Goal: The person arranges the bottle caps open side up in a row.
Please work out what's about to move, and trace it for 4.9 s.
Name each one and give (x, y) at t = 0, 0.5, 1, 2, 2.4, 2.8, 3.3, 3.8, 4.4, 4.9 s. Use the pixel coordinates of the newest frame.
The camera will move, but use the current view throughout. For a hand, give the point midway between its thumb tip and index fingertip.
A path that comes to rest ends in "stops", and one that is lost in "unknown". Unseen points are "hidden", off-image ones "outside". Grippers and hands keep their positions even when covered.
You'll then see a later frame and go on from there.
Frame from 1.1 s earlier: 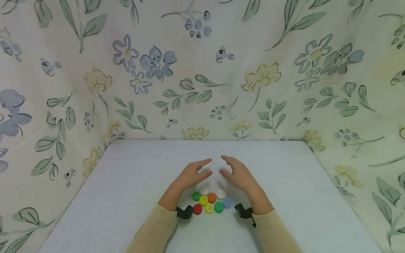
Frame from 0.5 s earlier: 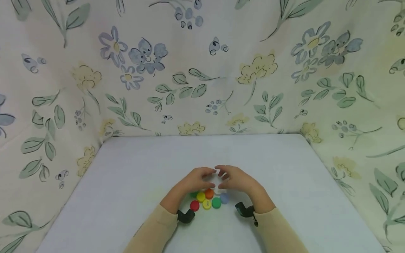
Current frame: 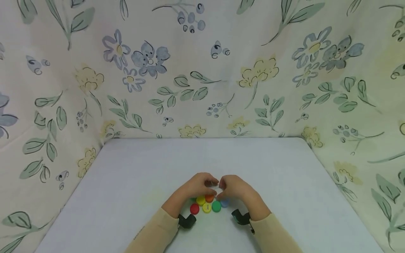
white bottle cap: (218, 193) (219, 191) (218, 178) (215, 171) (218, 171) stops
light blue bottle cap: (225, 204) (225, 204) (225, 204) (225, 204) (225, 204) (225, 204) (225, 204) (225, 204) (225, 199) (230, 185)
left hand: (218, 189) (217, 192) (216, 180) (211, 171) (212, 174) (212, 173) (211, 172) (223, 189) (228, 204) (229, 186)
right hand: (219, 195) (219, 195) (218, 182) (219, 172) (222, 172) (223, 172) (225, 171) (228, 198) (230, 205) (232, 189)

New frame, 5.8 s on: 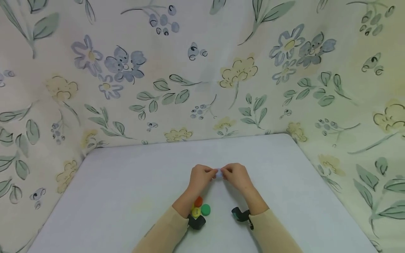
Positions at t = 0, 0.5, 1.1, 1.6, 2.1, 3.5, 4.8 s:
green bottle cap: (205, 209) (205, 209) (205, 209) (205, 209) (204, 206) (214, 202) (204, 181)
left hand: (217, 173) (216, 175) (215, 172) (196, 177) (202, 202) (213, 203) (202, 181)
right hand: (221, 172) (223, 172) (223, 171) (206, 180) (203, 210) (216, 205) (204, 183)

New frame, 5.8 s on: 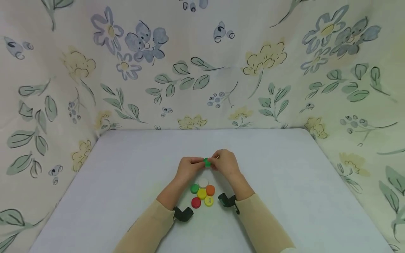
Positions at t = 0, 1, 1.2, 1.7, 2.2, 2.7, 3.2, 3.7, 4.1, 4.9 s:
red bottle cap: (196, 202) (196, 202) (196, 202) (196, 202) (196, 202) (196, 202) (194, 202) (193, 200) (195, 172) (196, 162)
left hand: (204, 162) (200, 162) (195, 168) (207, 179) (189, 195) (192, 201) (193, 203) (193, 200) (194, 171) (193, 161)
right hand: (209, 162) (215, 158) (215, 168) (212, 189) (211, 201) (198, 208) (195, 208) (194, 203) (197, 174) (199, 162)

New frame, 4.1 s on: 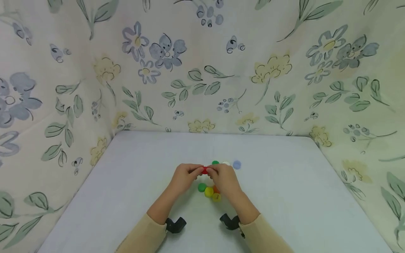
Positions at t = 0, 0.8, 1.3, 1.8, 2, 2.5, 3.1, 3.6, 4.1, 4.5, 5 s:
orange bottle cap: (216, 190) (216, 190) (216, 190) (216, 190) (216, 190) (216, 190) (216, 190) (216, 190) (220, 184) (220, 183) (210, 167)
left hand: (203, 169) (202, 161) (200, 162) (201, 163) (201, 163) (202, 164) (216, 176) (217, 183) (220, 186) (221, 185) (210, 170)
right hand: (206, 172) (208, 162) (208, 163) (214, 157) (221, 153) (229, 151) (226, 181) (221, 188) (220, 188) (220, 185) (211, 169)

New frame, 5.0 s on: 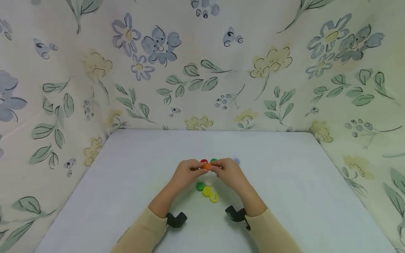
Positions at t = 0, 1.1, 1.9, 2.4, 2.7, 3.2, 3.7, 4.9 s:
orange bottle cap: (208, 167) (194, 161) stops
left hand: (208, 169) (191, 162) (189, 164) (189, 164) (190, 165) (195, 163) (205, 178) (206, 177)
right hand: (209, 168) (196, 160) (193, 162) (200, 155) (210, 156) (227, 171) (215, 183) (210, 179)

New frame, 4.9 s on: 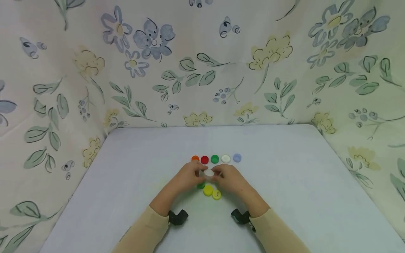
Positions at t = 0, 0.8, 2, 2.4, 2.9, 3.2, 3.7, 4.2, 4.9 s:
white bottle cap: (209, 173) (193, 155) (182, 162) (185, 160) stops
yellow bottle cap with dark mark: (216, 195) (216, 195) (216, 195) (216, 195) (216, 195) (216, 195) (216, 195) (216, 192) (223, 182)
left hand: (207, 175) (189, 157) (177, 163) (178, 161) (178, 159) (177, 155) (200, 167) (212, 185) (221, 182)
right hand: (210, 177) (196, 152) (191, 156) (195, 152) (207, 145) (222, 148) (222, 176) (218, 195) (225, 186)

